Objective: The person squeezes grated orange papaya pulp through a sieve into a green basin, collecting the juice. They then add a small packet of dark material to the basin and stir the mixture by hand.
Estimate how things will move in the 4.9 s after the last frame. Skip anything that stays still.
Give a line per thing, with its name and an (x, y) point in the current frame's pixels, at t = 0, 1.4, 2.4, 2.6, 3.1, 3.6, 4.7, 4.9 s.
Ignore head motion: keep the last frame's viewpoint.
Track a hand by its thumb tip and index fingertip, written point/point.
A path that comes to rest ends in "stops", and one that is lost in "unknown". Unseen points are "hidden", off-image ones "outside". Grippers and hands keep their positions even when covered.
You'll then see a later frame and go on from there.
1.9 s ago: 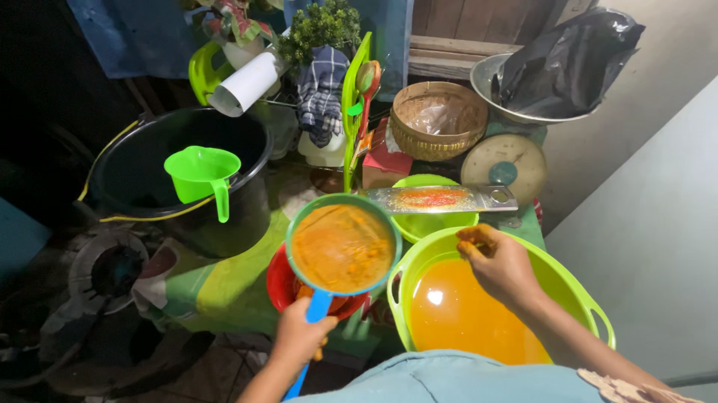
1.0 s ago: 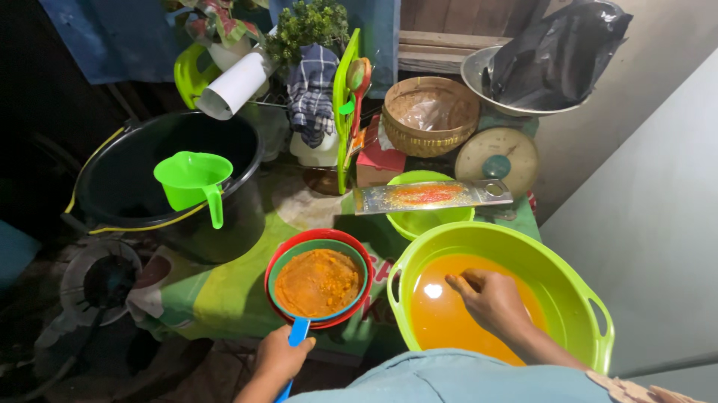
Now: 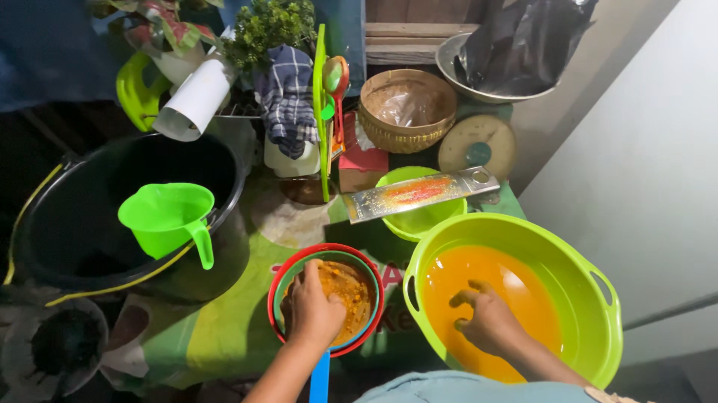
black plastic bag: (525, 47) (525, 47) (525, 47) (525, 47) (525, 47) (524, 58) (546, 54) (590, 37)
left hand: (332, 298)/(317, 266) (501, 238)/(474, 193) (564, 72)/(556, 24) (558, 66)/(564, 11) (512, 101)/(530, 64) (502, 94)/(511, 79) (526, 101)/(514, 88) (526, 76)/(534, 58)
right hand: (458, 317)/(456, 299) (542, 237)/(561, 193) (590, 142)/(612, 101) (610, 104)/(632, 65) (623, 62)/(647, 33) (610, 69)/(626, 44) (630, 90)/(637, 72) (629, 88)/(638, 69)

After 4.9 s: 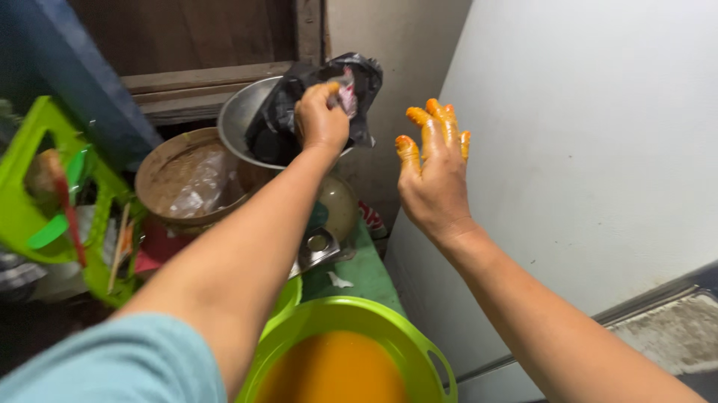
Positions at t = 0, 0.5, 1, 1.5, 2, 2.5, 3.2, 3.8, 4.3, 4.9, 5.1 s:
clear packet with red lettering: (346, 96) (265, 162) (346, 153) (349, 167) (349, 150) (285, 299) outside outside outside outside outside
dark brown lump: hidden hidden hidden hidden (333, 87) (273, 222) (258, 335) (267, 346) (263, 356) (264, 367) (268, 367)
left hand: (333, 109)/(337, 86) (255, 185)/(233, 163) (350, 114)/(344, 111) (350, 147)/(363, 128) (333, 97)/(326, 67) (270, 242)/(259, 216) (263, 355)/(252, 327) (267, 367)/(258, 339) (265, 378)/(256, 350) (265, 389)/(264, 360) (272, 393)/(268, 361)
right hand: (404, 141)/(413, 115) (379, 189)/(379, 167) (396, 220)/(395, 203) (395, 207)/(392, 196) (384, 197)/(383, 184) (357, 249)/(357, 237) (294, 285)/(291, 290) (298, 291)/(296, 298) (276, 317)/(278, 327) (272, 353)/(272, 356) (273, 354)/(274, 356)

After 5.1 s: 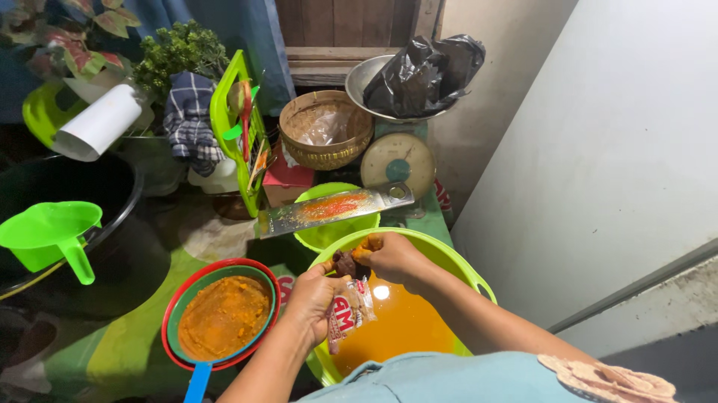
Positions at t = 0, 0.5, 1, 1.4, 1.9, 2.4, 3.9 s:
clear packet with red lettering: (350, 309) (346, 311) (342, 312) (344, 311) (347, 306) (351, 306) (239, 314)
dark brown lump: (350, 264) (348, 265) (341, 264) (342, 263) (350, 258) (362, 256) (379, 269)
left hand: (351, 280)/(350, 261) (348, 276)/(344, 259) (341, 273)/(337, 259) (342, 274)/(337, 259) (346, 270)/(346, 255) (348, 270)/(341, 261) (202, 286)/(190, 296)
right hand: (355, 256)/(354, 260) (353, 254)/(349, 254) (344, 254)/(342, 257) (343, 253)/(343, 257) (350, 250)/(352, 256) (361, 242)/(359, 251) (368, 260)/(366, 262)

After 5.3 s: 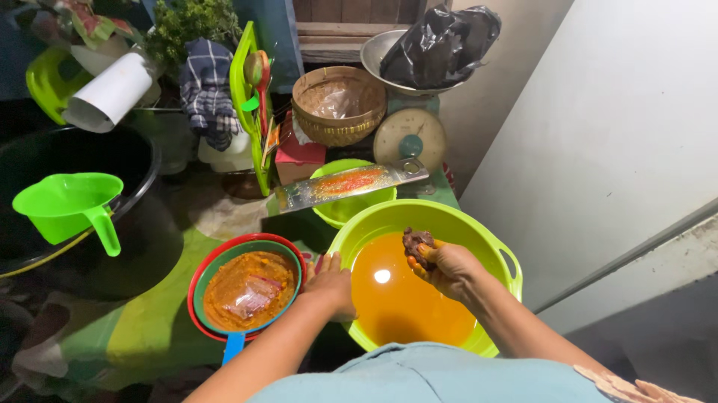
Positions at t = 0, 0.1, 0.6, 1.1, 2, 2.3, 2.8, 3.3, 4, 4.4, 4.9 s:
dark brown lump: (418, 246) (419, 242) (426, 243) (433, 239) (393, 222) (382, 226) (389, 233) (397, 234) (435, 246) (433, 244) (433, 240)
long metal grater: (349, 185) (349, 185) (349, 190) (349, 194) (300, 218) (258, 254) (244, 284) (249, 278) (261, 245) stops
small lime green bowl: (352, 197) (352, 197) (352, 197) (352, 197) (352, 197) (352, 197) (352, 197) (352, 197) (350, 205) (344, 199) (318, 189)
left hand: (354, 313)/(344, 271) (352, 313)/(343, 271) (291, 219)/(289, 231) (277, 207)/(280, 212) (235, 265)/(236, 258) (205, 325)/(202, 317) (211, 369)/(209, 360) (190, 368)/(175, 369) (325, 230)/(321, 232) (320, 217)/(315, 209) (295, 204)/(274, 180)
right hand: (420, 244)/(413, 243) (421, 241)/(413, 239) (429, 224)/(421, 230) (434, 221)/(427, 227) (393, 204)/(388, 209) (384, 206)/(375, 213) (394, 210)/(381, 220) (404, 212)/(391, 221) (445, 226)/(430, 237) (442, 224)/(427, 235) (445, 221)/(429, 229)

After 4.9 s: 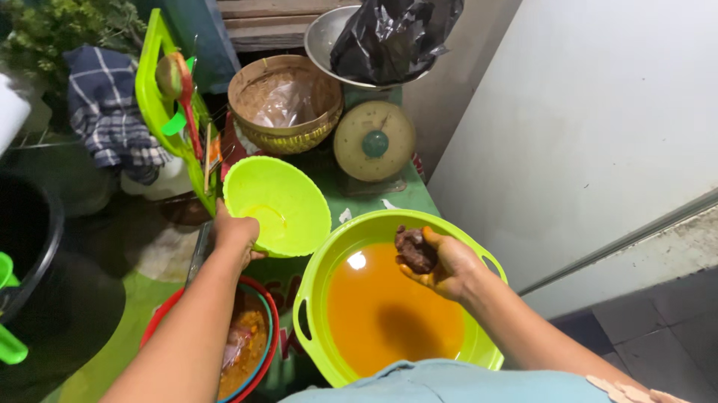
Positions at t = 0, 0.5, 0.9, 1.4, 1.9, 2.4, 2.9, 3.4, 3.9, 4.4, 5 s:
dark brown lump: (415, 250) (423, 271) (427, 280) (422, 294) (410, 280) (400, 283) (401, 296) (401, 302) hidden hidden hidden
small lime green bowl: (276, 206) (291, 233) (284, 219) (290, 225) stops
left hand: (250, 224)/(221, 196) (267, 259)/(237, 226) (263, 252)/(230, 234) (293, 261)/(259, 238) (339, 356)/(314, 284) (345, 368)/(320, 286) (348, 379)/(323, 295) (347, 378)/(322, 299) (344, 380)/(320, 300) stops
right hand: (428, 228)/(410, 237) (433, 249)/(418, 254) (439, 258)/(424, 263) (425, 275)/(414, 274) (409, 276)/(402, 280) (397, 286)/(391, 286) (401, 288)/(395, 292) (398, 298)/(400, 296) (397, 305)/(390, 274) (411, 306)/(405, 301) (400, 314)/(404, 312)

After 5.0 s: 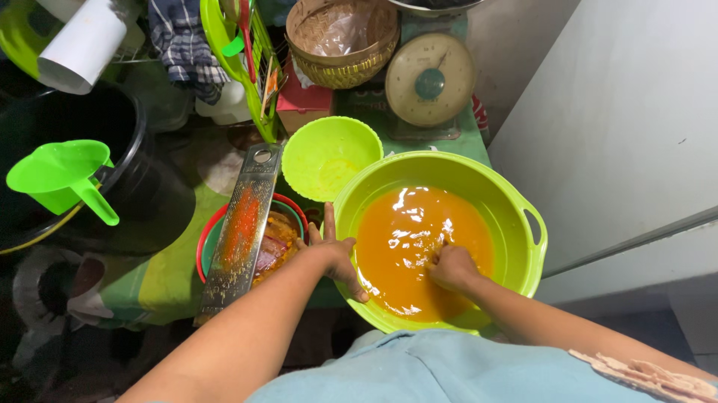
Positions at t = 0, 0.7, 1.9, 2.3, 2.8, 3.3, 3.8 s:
left hand: (361, 303)/(352, 238) (362, 302)/(350, 236) (359, 302)/(348, 240) (359, 301)/(347, 238) (359, 300)/(348, 238) (359, 299)/(348, 237) (362, 295)/(343, 207)
right hand: (433, 265)/(438, 264) (427, 260)/(427, 254) (408, 287)/(404, 246) (418, 308)/(407, 279) (418, 287)/(412, 299) (418, 266)/(423, 263) (420, 261)/(432, 262)

